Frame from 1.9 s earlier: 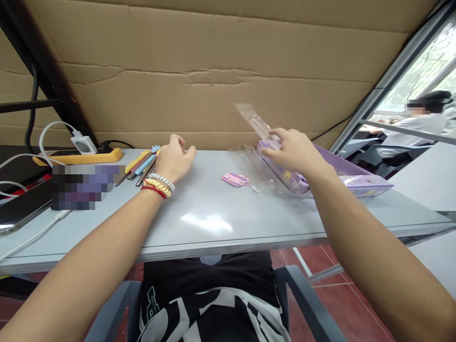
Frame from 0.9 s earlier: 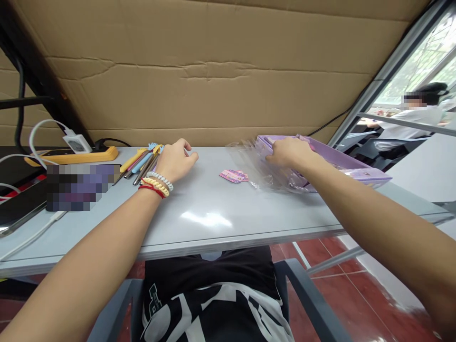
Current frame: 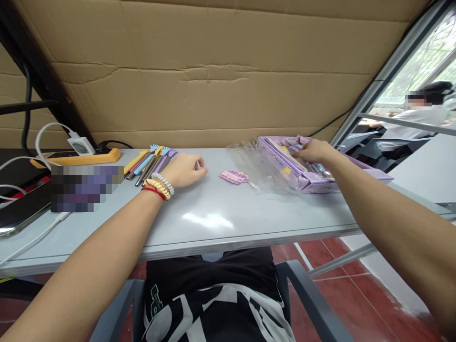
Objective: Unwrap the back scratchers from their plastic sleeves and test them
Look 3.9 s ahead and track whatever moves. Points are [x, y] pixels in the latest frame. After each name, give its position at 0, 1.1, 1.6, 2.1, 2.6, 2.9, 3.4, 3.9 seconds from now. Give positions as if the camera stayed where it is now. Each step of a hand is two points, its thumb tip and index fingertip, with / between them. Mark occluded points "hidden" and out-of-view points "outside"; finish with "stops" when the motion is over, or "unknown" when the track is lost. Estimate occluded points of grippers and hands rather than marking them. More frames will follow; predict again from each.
purple telescopic back scratcher: hidden hidden hidden hidden [306, 127] [255, 113] [200, 155] [195, 147]
clear plastic sleeve with pink header: hidden hidden hidden hidden [303, 122] [250, 107] [191, 146] [184, 138]
wrapped yellow back scratcher: [286, 150] [295, 146] [317, 135] [286, 145] hidden hidden hidden hidden
left hand: [205, 170]/[202, 171] [206, 173]/[203, 170] [207, 172]/[204, 165] [207, 176]/[203, 172] [208, 177]/[203, 173] [212, 165]/[204, 170] [209, 156]/[208, 168] [207, 150]/[203, 157]
right hand: [291, 155]/[300, 160] [301, 155]/[304, 156] [320, 141]/[313, 148] unknown

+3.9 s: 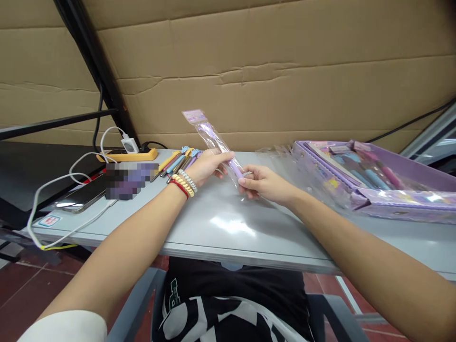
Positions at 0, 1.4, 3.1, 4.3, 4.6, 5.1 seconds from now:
purple telescopic back scratcher: [224, 150] [212, 145] hidden [217, 140] [248, 154] [272, 147]
clear plastic sleeve with pink header: [214, 141] [203, 143] [196, 137] [235, 195] stops
purple handle grip: hidden hidden hidden [217, 165] [228, 161] hidden
left hand: [236, 153]/[231, 160] [236, 146]/[234, 155] [175, 135]/[179, 136] [222, 139]/[225, 145] [244, 156]/[234, 167] [242, 158]/[224, 169]
right hand: [235, 182]/[238, 180] [247, 162]/[247, 165] unknown

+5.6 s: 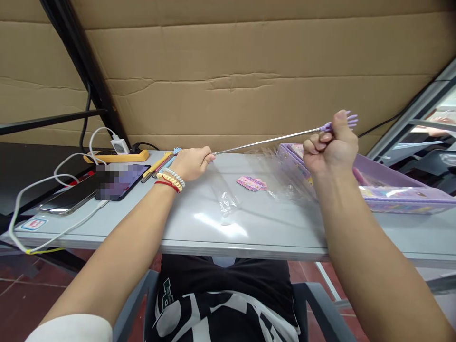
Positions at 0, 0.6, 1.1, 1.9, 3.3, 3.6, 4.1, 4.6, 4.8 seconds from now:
purple telescopic back scratcher: [269, 141] [244, 157] [251, 153] [272, 146] [283, 142] [273, 139] [280, 135] [290, 140] [289, 139]
purple handle grip: hidden hidden [241, 159] [226, 164] [239, 163] [232, 162] [235, 168] [239, 169] [239, 171]
left hand: [212, 155]/[208, 161] [240, 161]/[233, 169] [245, 160]/[239, 168] [232, 165]/[222, 174] [245, 163]/[229, 173] [240, 163]/[226, 172] [250, 172]/[243, 174] [252, 176]/[232, 178] [254, 176]/[239, 179]
right hand: [340, 102]/[333, 133] [247, 151]/[249, 162] [249, 143]/[255, 152] [296, 119]/[301, 137] [287, 119]/[286, 135] [277, 121]/[273, 136] [247, 125]/[261, 153] [244, 145]/[269, 154] [246, 145]/[270, 153]

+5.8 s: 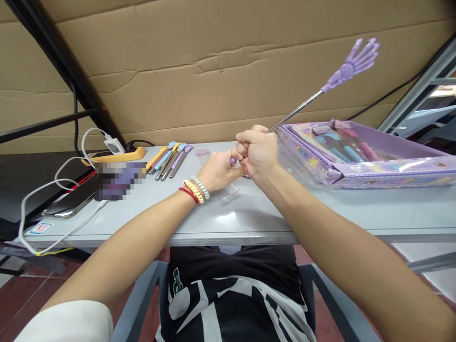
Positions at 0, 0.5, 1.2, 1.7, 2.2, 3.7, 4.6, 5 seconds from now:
purple telescopic back scratcher: [288, 117] [298, 112] [285, 109] [298, 110] [304, 103] [284, 96] [292, 99] [294, 99]
left hand: [249, 169]/[238, 168] [247, 163]/[236, 168] [252, 169]/[244, 162] [252, 165]/[240, 168] [255, 166]/[245, 164] [265, 162]/[244, 157] [267, 171]/[254, 147] [264, 167]/[247, 153]
right hand: [237, 138]/[262, 143] [242, 132]/[269, 137] [235, 134]/[262, 140] [241, 132]/[270, 137] [243, 128]/[273, 134] [246, 122]/[263, 130] [237, 121]/[266, 132] [242, 125]/[270, 131]

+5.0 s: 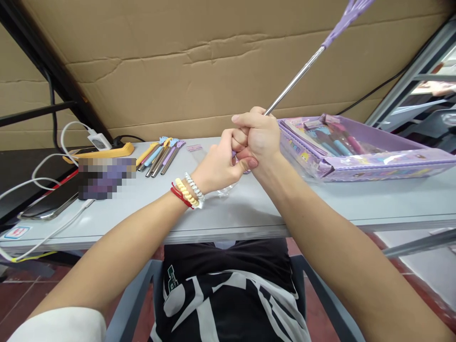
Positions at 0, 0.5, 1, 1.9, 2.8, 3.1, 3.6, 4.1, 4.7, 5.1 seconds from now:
purple telescopic back scratcher: [286, 90] [298, 88] [307, 80] [304, 90] [317, 84] [323, 87] [324, 91] [316, 84] [319, 86] [341, 76]
purple handle grip: [234, 154] [232, 154] [236, 153] [232, 152] [196, 180] [222, 152] [219, 150] [224, 150] [235, 151] [229, 152]
left hand: [257, 161]/[240, 148] [268, 161]/[237, 164] [265, 171]/[250, 158] [253, 155]/[239, 158] [256, 154]/[222, 168] [254, 147]/[230, 162] [252, 142]/[225, 163] [241, 146]/[234, 158] [256, 165]/[239, 156] [258, 165]/[220, 165]
right hand: [234, 117]/[263, 124] [237, 110]/[271, 121] [254, 93]/[282, 118] [237, 112]/[272, 125] [271, 99]/[291, 114] [272, 84]/[294, 112] [278, 87]/[294, 116] [241, 105]/[258, 131] [247, 111]/[268, 129] [266, 90]/[284, 122]

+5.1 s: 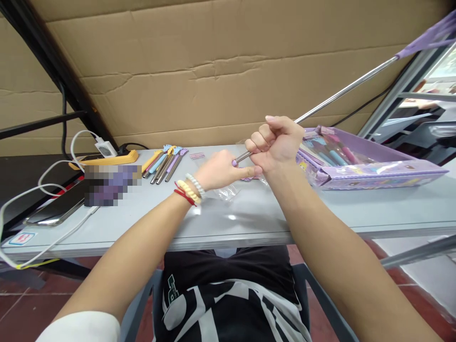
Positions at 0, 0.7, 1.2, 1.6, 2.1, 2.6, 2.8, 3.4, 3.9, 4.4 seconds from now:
purple telescopic back scratcher: [331, 99] [315, 84] [301, 82] [295, 80] [306, 95] [250, 140] [246, 139] [230, 149] [200, 132] [151, 158]
purple handle grip: [234, 162] [155, 143] [157, 151] [155, 155] [151, 162] [151, 162] [151, 162] [151, 162] hidden hidden
left hand: [260, 174]/[223, 173] [161, 145]/[158, 145] [160, 151]/[156, 151] [157, 153]/[155, 152] [238, 157]/[227, 170] [204, 151]/[183, 160] [203, 149]/[182, 160] [215, 157]/[213, 167] [196, 147]/[194, 151] [151, 161]/[142, 160]
right hand: [267, 108]/[283, 135] [265, 107]/[278, 136] [250, 120]/[268, 138] [247, 119]/[264, 139] [240, 122]/[249, 144] [326, 98]/[311, 112] [318, 98]/[300, 111] [236, 138]/[244, 136] [235, 128]/[239, 131] [220, 151]/[223, 151]

